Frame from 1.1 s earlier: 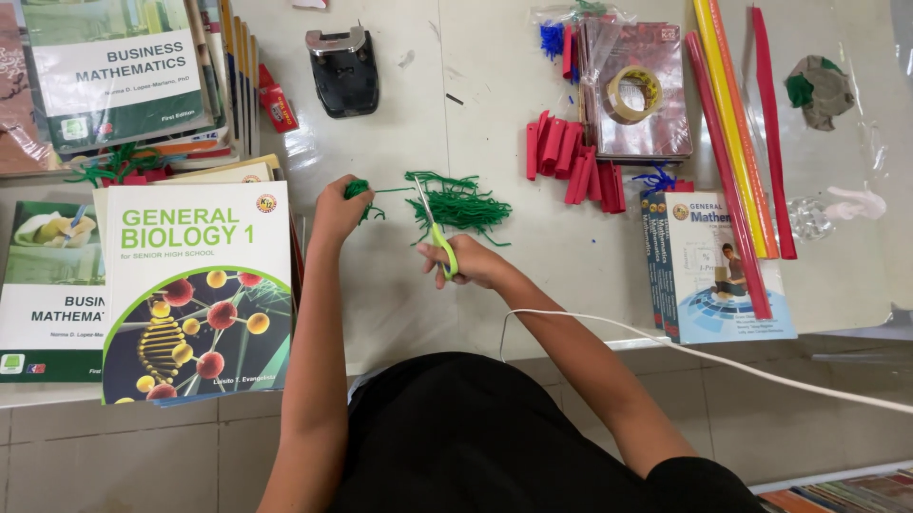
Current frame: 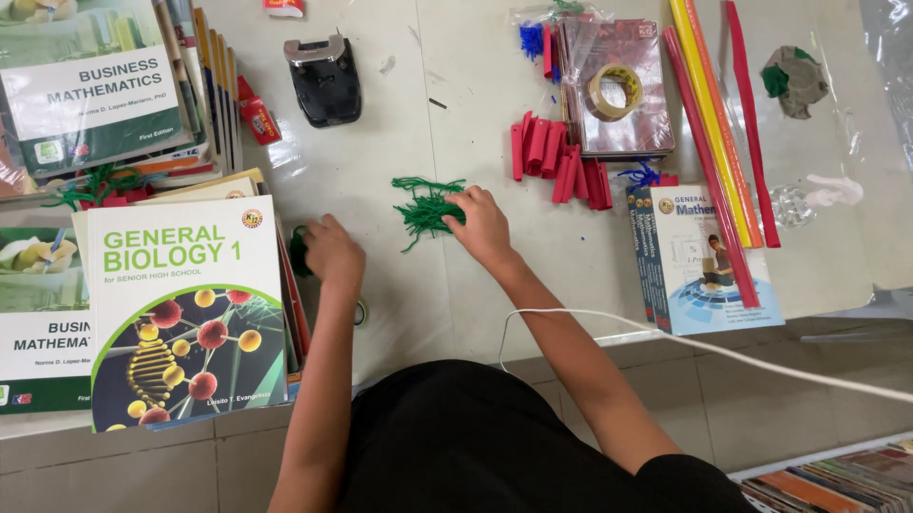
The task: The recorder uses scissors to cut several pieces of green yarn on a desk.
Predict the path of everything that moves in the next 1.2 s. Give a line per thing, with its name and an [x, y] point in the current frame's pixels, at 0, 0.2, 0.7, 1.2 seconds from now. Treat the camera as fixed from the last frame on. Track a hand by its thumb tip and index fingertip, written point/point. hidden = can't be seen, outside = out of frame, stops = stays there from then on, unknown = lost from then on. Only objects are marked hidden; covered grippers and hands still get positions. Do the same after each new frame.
left hand: [349, 246]/[330, 231] [400, 235]/[386, 209] [424, 216]/[427, 203] [422, 204]/[426, 199]
right hand: [446, 216]/[447, 201] [445, 216]/[447, 211] [460, 206]/[463, 203] [431, 213]/[427, 177]

